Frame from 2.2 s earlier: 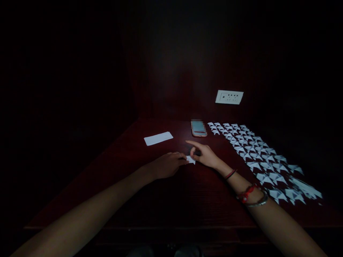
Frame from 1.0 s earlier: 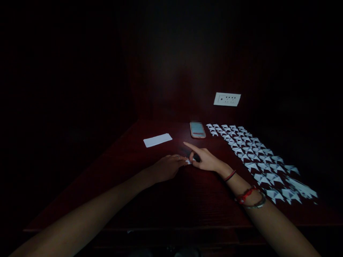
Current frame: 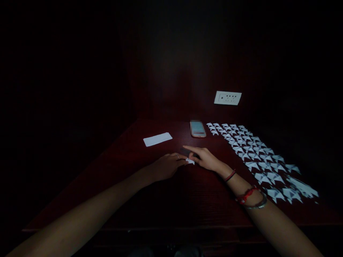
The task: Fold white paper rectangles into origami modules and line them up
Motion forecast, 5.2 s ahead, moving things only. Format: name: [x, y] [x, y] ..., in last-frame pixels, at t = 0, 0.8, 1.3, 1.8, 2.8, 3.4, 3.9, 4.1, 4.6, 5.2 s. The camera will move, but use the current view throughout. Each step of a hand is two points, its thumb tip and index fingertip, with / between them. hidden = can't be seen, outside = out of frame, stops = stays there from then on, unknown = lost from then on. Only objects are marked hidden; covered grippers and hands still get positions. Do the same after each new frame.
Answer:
folded white origami module: [190, 161] [190, 160] [192, 160] [189, 158] [191, 157] [193, 157] [202, 155] [202, 155] [220, 138] [216, 136]
left hand: [179, 167]/[191, 164] [179, 166]/[190, 163] [179, 167]/[190, 163] [178, 166]/[190, 163] [174, 155]/[183, 152] [172, 154]/[179, 152] [177, 156]/[184, 153] [178, 156]/[185, 153] [209, 144]/[212, 139] [206, 139]/[209, 138]
right hand: [193, 158]/[184, 146] [198, 159]/[186, 152] [200, 162]/[188, 151] [197, 160]/[190, 143] [190, 160]/[195, 139] [194, 163]/[193, 140] [204, 160]/[200, 137] [205, 158]/[199, 140] [225, 140]/[218, 127] [220, 139]/[213, 127]

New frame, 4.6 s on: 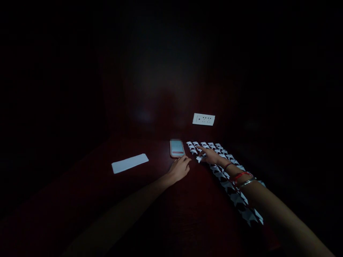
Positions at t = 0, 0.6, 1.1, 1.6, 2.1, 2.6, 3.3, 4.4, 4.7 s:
left hand: [188, 166]/[192, 161] [186, 160]/[189, 159] [184, 165]/[187, 163] [122, 169]/[127, 160] [121, 173]/[124, 164] [119, 169]/[123, 164] [120, 172]/[124, 165] [117, 167]/[123, 164] [117, 163]/[122, 159]
right hand: [203, 160]/[196, 147] [199, 159]/[192, 147] [204, 157]/[198, 148] [162, 164]/[157, 159] [138, 167]/[132, 161] [136, 166]/[132, 161] [136, 167]/[132, 163] [132, 166]/[129, 160] [135, 160]/[128, 156]

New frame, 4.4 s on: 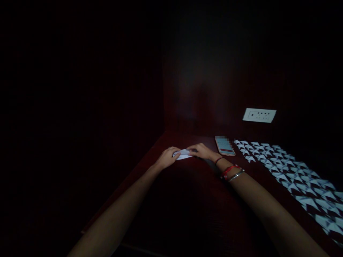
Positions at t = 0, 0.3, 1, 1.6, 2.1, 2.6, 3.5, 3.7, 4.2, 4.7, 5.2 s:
white paper rectangle: [183, 153] [183, 151] [224, 171] [234, 183] [236, 182] [236, 184] [237, 188] stops
left hand: [180, 153]/[182, 152] [179, 151]/[181, 147] [191, 157]/[194, 148] [223, 186]/[227, 179] [222, 187]/[226, 179] [221, 187]/[225, 179] [218, 185]/[222, 173] [218, 186]/[222, 174] stops
right hand: [190, 154]/[186, 150] [191, 150]/[186, 146] [231, 170]/[227, 156] [234, 173]/[232, 157] [237, 173]/[230, 154] [235, 173]/[227, 155] [235, 181]/[222, 168] [235, 181]/[222, 168] [235, 181]/[222, 169] [236, 181]/[222, 169] [234, 176]/[224, 161]

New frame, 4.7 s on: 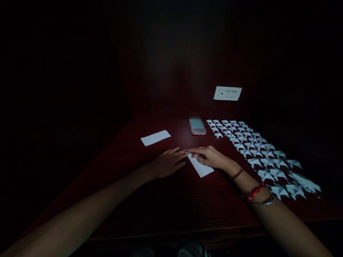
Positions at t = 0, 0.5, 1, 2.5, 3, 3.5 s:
left hand: [184, 165]/[189, 155] [185, 165]/[189, 155] [184, 164]/[189, 155] [182, 152]/[184, 153] [184, 154]/[186, 155] [178, 152]/[180, 154]
right hand: [200, 158]/[187, 149] [198, 154]/[190, 141] [198, 156]/[185, 143] [192, 153]/[187, 139] [191, 153]/[186, 135] [198, 152]/[191, 135]

